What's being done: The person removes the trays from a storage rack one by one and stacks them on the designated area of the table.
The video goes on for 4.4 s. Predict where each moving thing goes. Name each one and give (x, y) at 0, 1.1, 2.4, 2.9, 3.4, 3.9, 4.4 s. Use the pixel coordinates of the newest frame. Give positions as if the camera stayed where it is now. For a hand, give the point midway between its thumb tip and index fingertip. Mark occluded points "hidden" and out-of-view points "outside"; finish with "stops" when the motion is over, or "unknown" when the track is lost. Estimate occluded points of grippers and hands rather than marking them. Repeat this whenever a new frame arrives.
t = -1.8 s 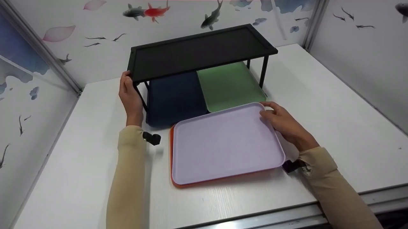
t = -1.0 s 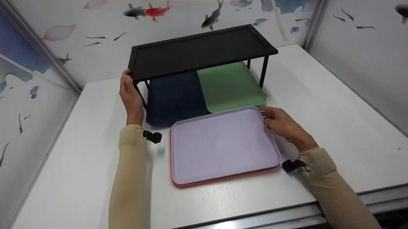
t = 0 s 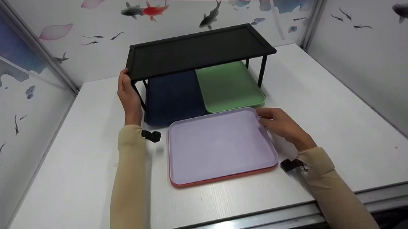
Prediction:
light green tray: (228, 84) (228, 84) (225, 75) (226, 76) (230, 79) (233, 79) (236, 81)
right hand: (260, 117) (266, 99) (256, 85) (260, 85) (270, 86) (274, 84) (281, 83)

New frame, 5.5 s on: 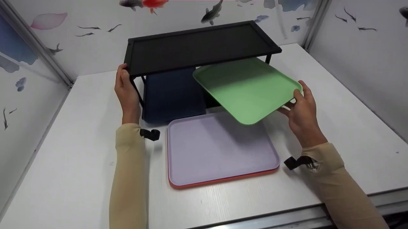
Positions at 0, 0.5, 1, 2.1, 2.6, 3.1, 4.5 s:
light green tray: (247, 87) (245, 87) (244, 88) (241, 94) (238, 98) (235, 103) (233, 114)
right hand: (300, 85) (298, 85) (299, 85) (298, 85) (295, 85) (292, 85) (288, 88)

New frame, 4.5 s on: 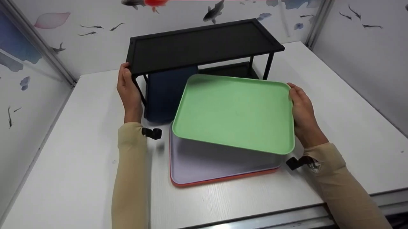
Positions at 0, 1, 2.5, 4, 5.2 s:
light green tray: (235, 113) (233, 123) (234, 134) (229, 139) (225, 143)
right hand: (290, 87) (282, 89) (275, 94) (268, 103) (264, 114)

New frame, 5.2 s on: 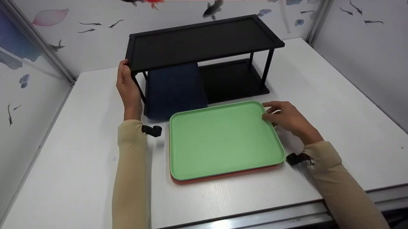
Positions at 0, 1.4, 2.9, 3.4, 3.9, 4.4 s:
navy blue tray: (174, 89) (174, 89) (174, 89) (175, 82) (178, 77) (183, 75)
right hand: (264, 111) (264, 106) (204, 101) (202, 94) (212, 83) (216, 81)

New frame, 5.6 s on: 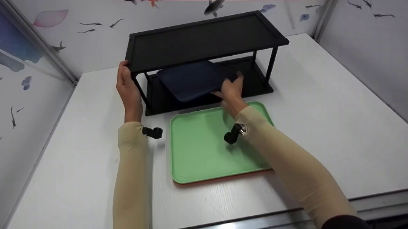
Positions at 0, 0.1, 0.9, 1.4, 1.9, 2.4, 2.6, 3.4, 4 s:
navy blue tray: (194, 75) (196, 75) (206, 76) (219, 80) (233, 82) (244, 81) (247, 80) (252, 83) (257, 84)
right hand: (235, 77) (236, 76) (254, 71) (271, 74) (287, 74) (301, 72) (305, 71) (310, 73) (317, 75)

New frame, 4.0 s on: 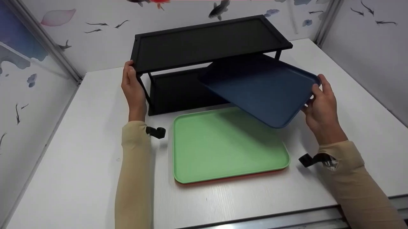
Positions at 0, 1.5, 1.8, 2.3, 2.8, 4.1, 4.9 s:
navy blue tray: (260, 87) (253, 94) (253, 95) (251, 98) (250, 102) (248, 110) (245, 114)
right hand: (319, 79) (315, 81) (314, 81) (312, 82) (310, 82) (306, 84) (300, 85)

